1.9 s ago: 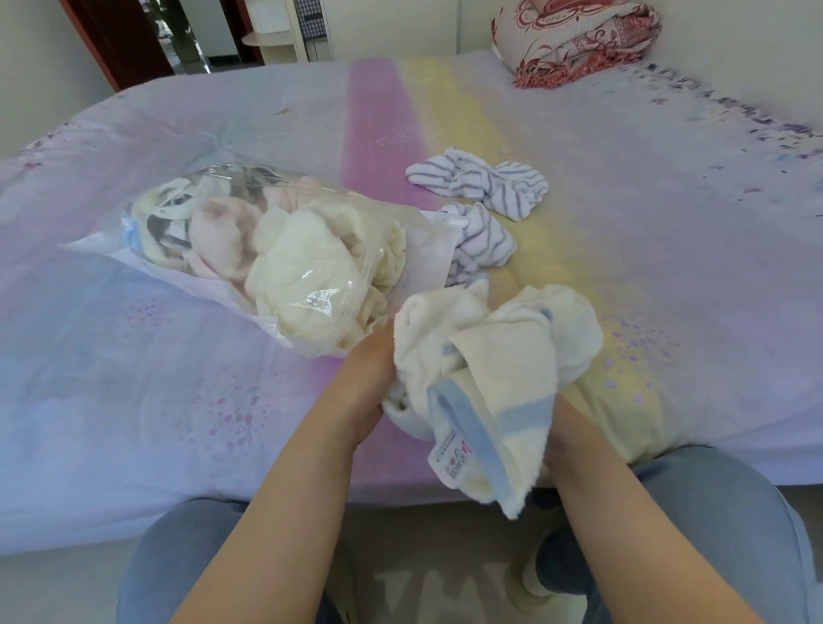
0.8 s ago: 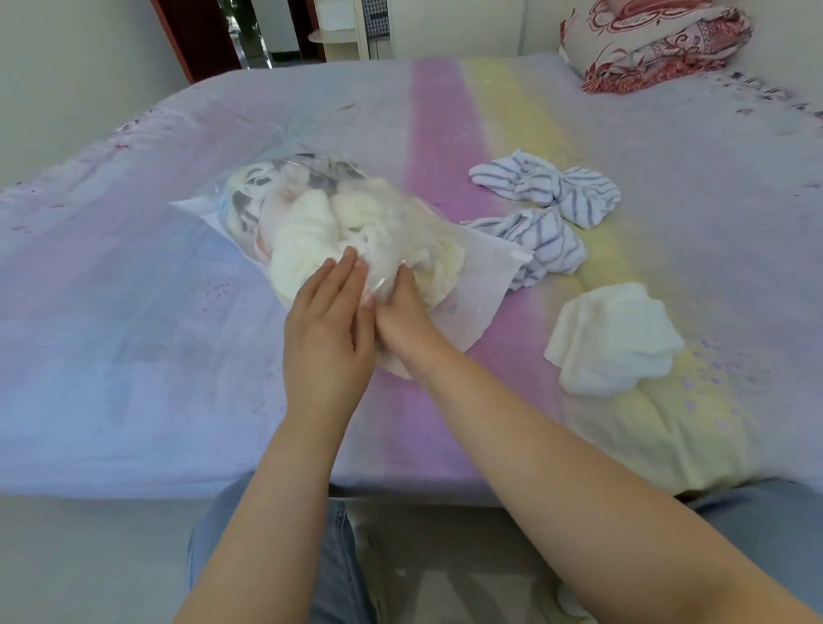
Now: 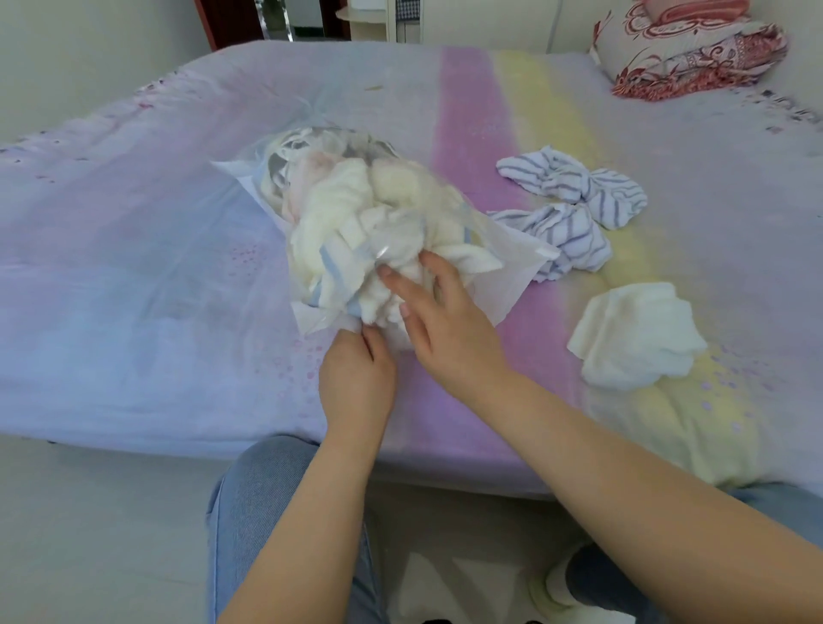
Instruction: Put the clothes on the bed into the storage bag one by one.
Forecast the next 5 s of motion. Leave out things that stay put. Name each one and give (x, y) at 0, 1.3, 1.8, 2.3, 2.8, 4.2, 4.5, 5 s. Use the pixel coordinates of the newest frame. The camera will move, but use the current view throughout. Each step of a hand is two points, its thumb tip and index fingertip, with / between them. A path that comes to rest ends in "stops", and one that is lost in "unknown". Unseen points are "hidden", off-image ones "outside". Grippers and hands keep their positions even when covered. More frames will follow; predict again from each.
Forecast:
clear plastic zip storage bag: (373, 232) (354, 239) (388, 232) (398, 235) (390, 225) (394, 232) stops
white towel with blue bands: (392, 264) (498, 250) stops
small plain white cloth: (637, 335) (637, 335) (637, 335) (602, 298) (419, 217) hidden hidden hidden
purple-striped white towel: (563, 239) (563, 239) (563, 239) (563, 239) (563, 239) (543, 241) (623, 276) (456, 301)
left hand: (362, 320)/(373, 358) (306, 283)/(240, 269) (429, 327)/(394, 286) (430, 287)/(415, 226) (400, 207)/(396, 227) (424, 231)/(428, 191) (437, 237)/(437, 190) (420, 231)/(417, 206)
right hand: (405, 299)/(386, 256) (373, 317)/(355, 312) (624, 326)/(650, 289) (590, 313)/(634, 308) (418, 230)/(416, 209) (562, 271)/(563, 278) (656, 268)/(676, 261) (421, 360)/(421, 298)

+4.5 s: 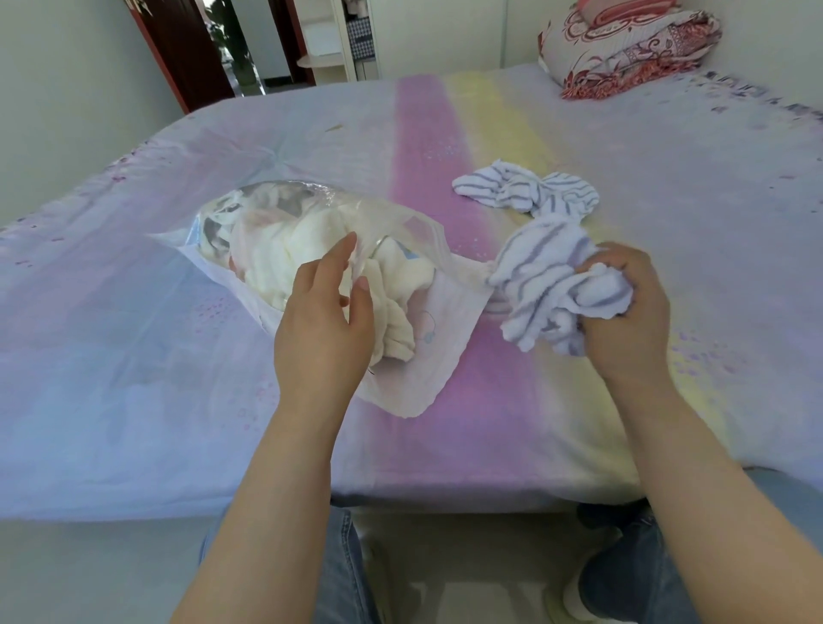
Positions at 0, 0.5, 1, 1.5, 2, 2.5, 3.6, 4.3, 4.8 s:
clear plastic zip storage bag: (328, 277) (330, 275) (333, 277) (319, 266) (318, 278) (318, 278) (318, 278) (318, 278) (296, 270)
purple-striped white towel: (553, 286) (408, 330) (407, 299) (395, 288) (383, 314) stops
purple-striped white towel: (527, 192) (527, 192) (527, 192) (527, 192) (527, 192) (527, 192) (517, 387) (501, 350) (326, 315)
left hand: (358, 278)/(352, 233) (336, 276)/(335, 251) (353, 318)/(359, 283) (355, 324)/(346, 284) (523, 319)/(521, 311) (517, 315)/(518, 306) (476, 391)/(447, 349) (388, 385)/(411, 411) (305, 393)/(322, 390)
right hand: (577, 275)/(590, 267) (377, 393)/(372, 332) (367, 351)/(358, 302) (358, 331)/(345, 302) (573, 277)/(570, 255) (544, 241)/(550, 222) (487, 359)/(504, 312) (519, 341)/(540, 315) (300, 359)/(344, 288)

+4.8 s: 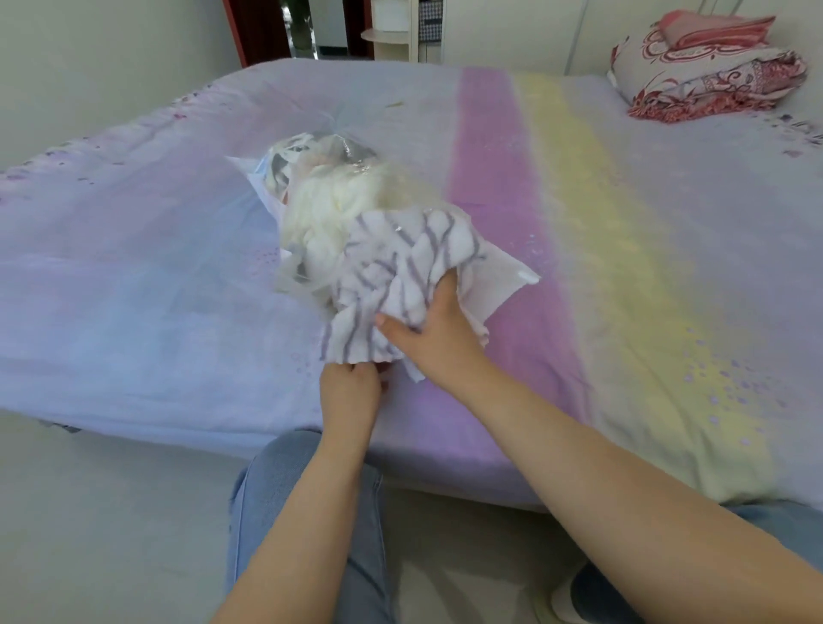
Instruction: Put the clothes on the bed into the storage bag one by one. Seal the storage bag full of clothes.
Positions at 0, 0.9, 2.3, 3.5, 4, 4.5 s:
clear plastic zip storage bag: (366, 232) (345, 232) (340, 230) (332, 249) (324, 261) (327, 261)
purple-striped white towel: (401, 277) (310, 247) (301, 229) (256, 311) stops
left hand: (365, 348)/(382, 348) (297, 321)/(324, 336) (286, 338)/(298, 371) (349, 362)/(357, 352) (295, 330)/(307, 338) (314, 324)/(351, 363)
right hand: (375, 313)/(424, 254) (315, 285)/(373, 223) (314, 272)/(312, 277) (346, 336)/(320, 316) (446, 303)/(449, 293) (439, 343)/(438, 371)

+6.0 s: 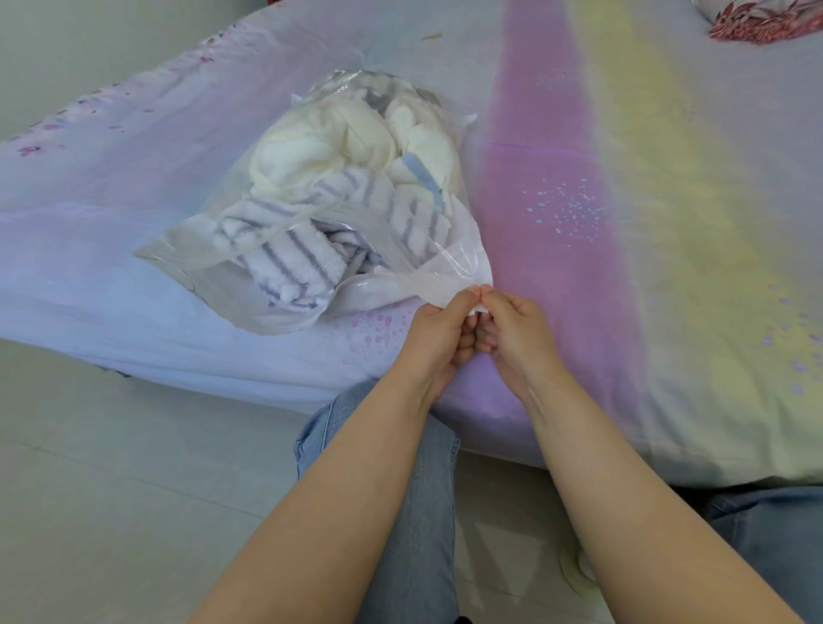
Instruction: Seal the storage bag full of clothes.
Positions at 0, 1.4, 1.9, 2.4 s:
clear plastic zip storage bag: (345, 206) (364, 209) (376, 207) (378, 206)
left hand: (475, 292)/(476, 318) (426, 308)/(425, 341) (322, 298)/(300, 327) (349, 305)/(350, 335)
right hand: (479, 290)/(482, 315) (440, 305)/(435, 331) (472, 294)/(472, 306) (353, 296)/(346, 322)

